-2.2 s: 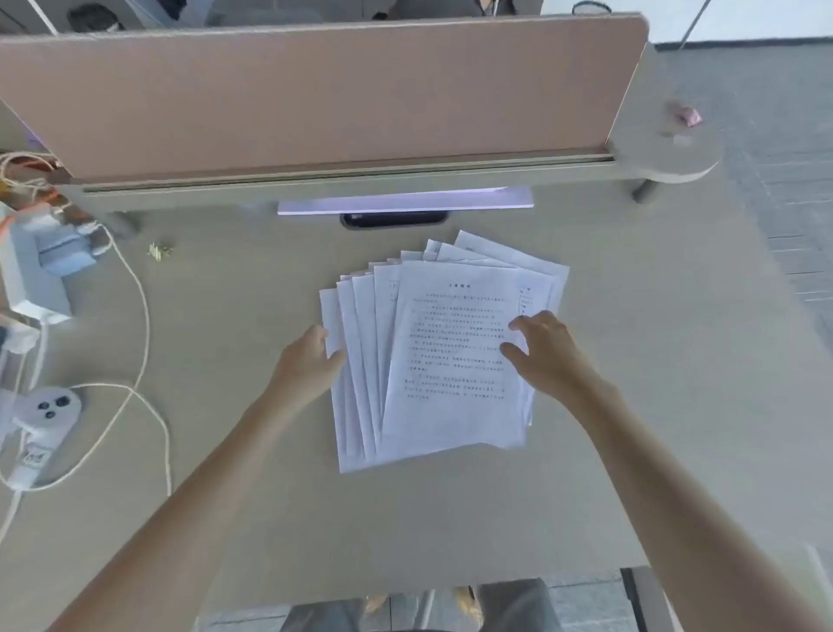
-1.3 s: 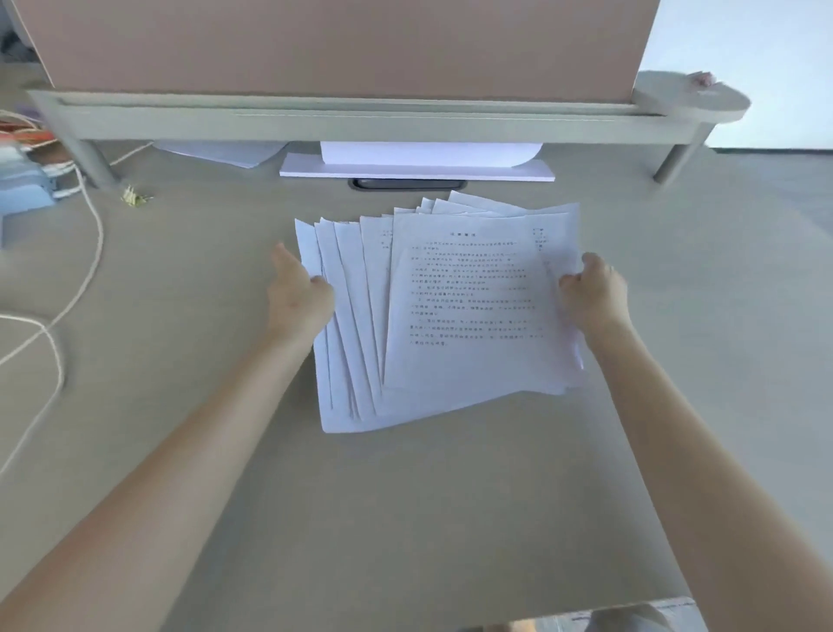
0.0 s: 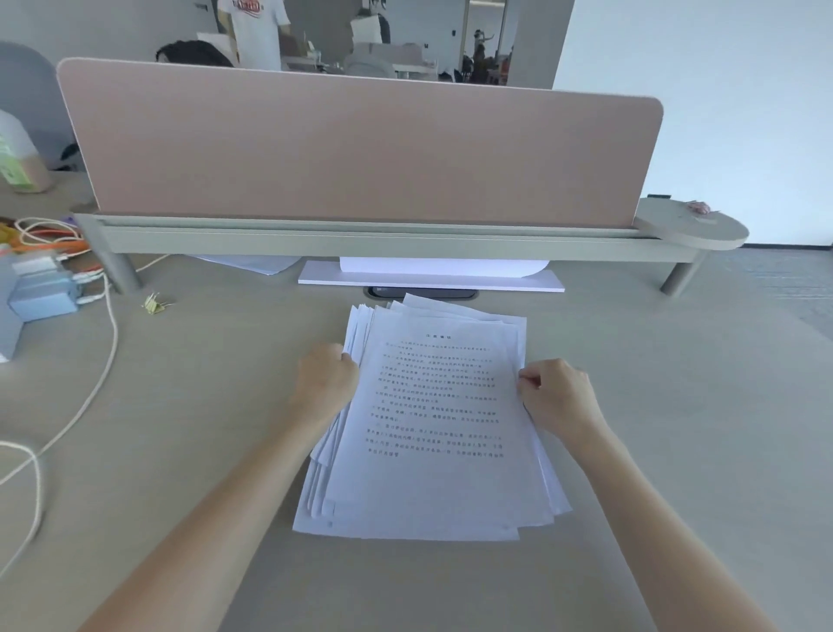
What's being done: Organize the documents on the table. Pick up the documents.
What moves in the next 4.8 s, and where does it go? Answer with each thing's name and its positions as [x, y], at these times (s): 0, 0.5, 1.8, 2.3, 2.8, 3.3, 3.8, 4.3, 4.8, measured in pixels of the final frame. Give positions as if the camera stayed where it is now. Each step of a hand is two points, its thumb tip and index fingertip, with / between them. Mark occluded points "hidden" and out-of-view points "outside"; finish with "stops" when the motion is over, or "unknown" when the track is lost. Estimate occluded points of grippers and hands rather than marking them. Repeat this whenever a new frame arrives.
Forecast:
stack of printed white documents: [435, 420] [446, 440] [452, 312] [444, 340] [459, 362] [466, 360] [467, 372] [471, 365] [471, 343]
left hand: [332, 364]/[333, 368] [372, 372]/[358, 376] [376, 297]/[377, 263] [362, 286]/[356, 267] [397, 259]/[387, 234] [409, 273]/[404, 252] [413, 304]/[420, 289] [416, 361]/[423, 338] [418, 364]/[412, 343]
right hand: [543, 389]/[547, 398] [536, 410]/[544, 417] [530, 323]/[531, 311] [559, 302]/[575, 260] [587, 244]/[621, 189] [575, 252]/[657, 92] [602, 258]/[596, 183] [568, 319]/[587, 277] [558, 343]/[579, 296]

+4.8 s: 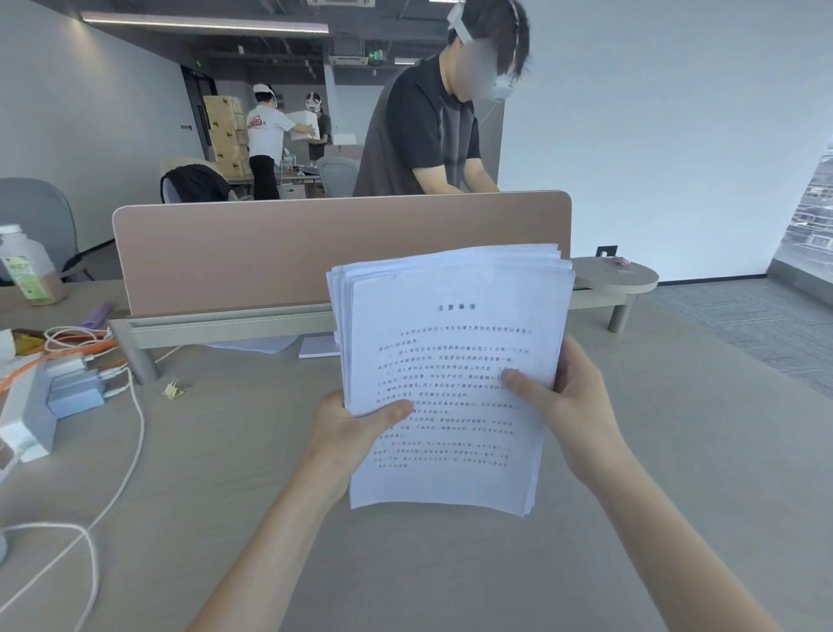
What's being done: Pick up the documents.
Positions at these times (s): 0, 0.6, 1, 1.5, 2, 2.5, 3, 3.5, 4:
stack of printed white documents: [448, 383] [459, 364] [448, 368] [460, 375] [456, 389] [461, 370] [450, 378] [457, 381] [545, 427]
left hand: [411, 406]/[405, 390] [407, 434]/[415, 421] [402, 391]/[406, 389] [403, 371]/[413, 374] [415, 407]/[418, 396] [423, 396]/[423, 396] [415, 407]/[416, 406] [420, 422]/[422, 421] [496, 413]/[502, 415]
right hand: [510, 376]/[519, 341] [508, 391]/[506, 375] [488, 397]/[495, 373] [539, 283]/[540, 224] [522, 304]/[515, 268] [520, 351]/[520, 340] [505, 393]/[503, 388] [512, 414]/[512, 390] [608, 433]/[607, 419]

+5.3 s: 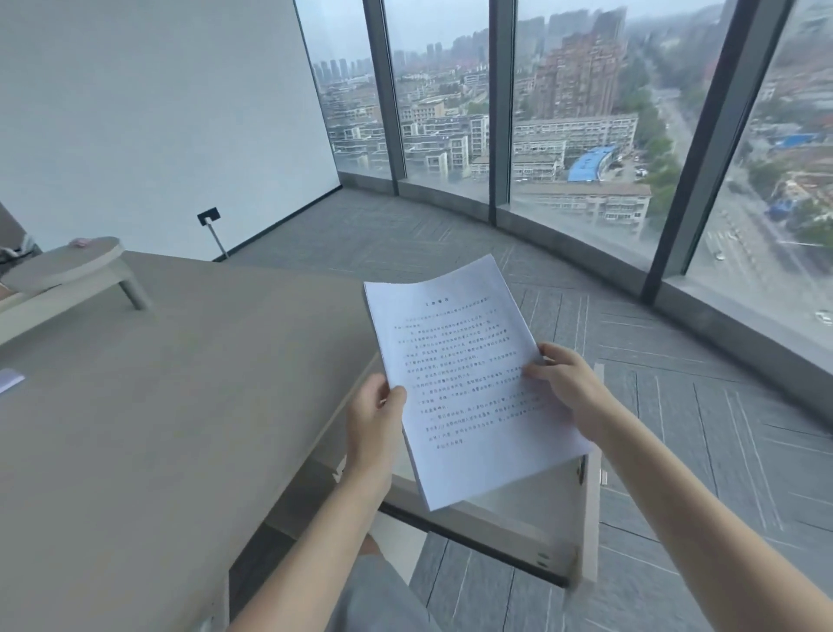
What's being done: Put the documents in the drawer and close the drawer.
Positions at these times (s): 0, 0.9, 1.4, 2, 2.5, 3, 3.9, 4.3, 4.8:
stack of printed white documents: [469, 382] [489, 441] [479, 458] [476, 459] [454, 446] stops
light wooden drawer: [501, 502] [501, 502] [501, 502] [501, 502] [501, 502] [473, 453] [449, 450] [432, 443] [417, 434]
left hand: [401, 395]/[408, 394] [457, 462]/[451, 486] [480, 481]/[458, 504] [483, 484]/[457, 497] [420, 380]/[416, 383] [377, 393]/[373, 335] [381, 389]/[376, 331] stops
right hand: [528, 375]/[515, 362] [514, 385]/[490, 377] [507, 402]/[490, 403] [503, 409]/[501, 404] [558, 395]/[544, 384] [619, 464]/[597, 445] [558, 461]/[537, 431] [506, 449]/[487, 416] [450, 429]/[444, 404]

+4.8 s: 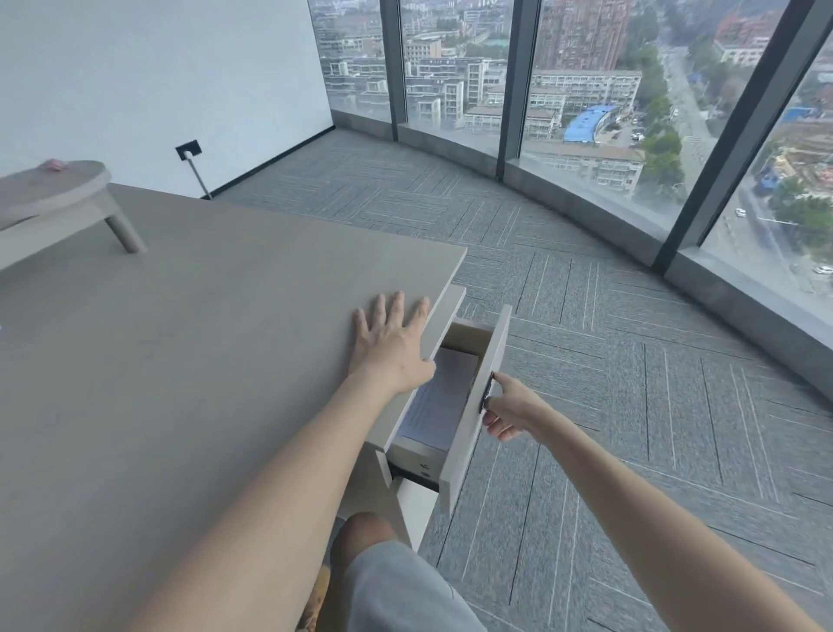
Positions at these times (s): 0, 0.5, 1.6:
light wooden drawer: [453, 407] [433, 404] [430, 399]
right hand: [497, 404]/[486, 377] [449, 394]/[448, 403] [434, 387]/[437, 398]

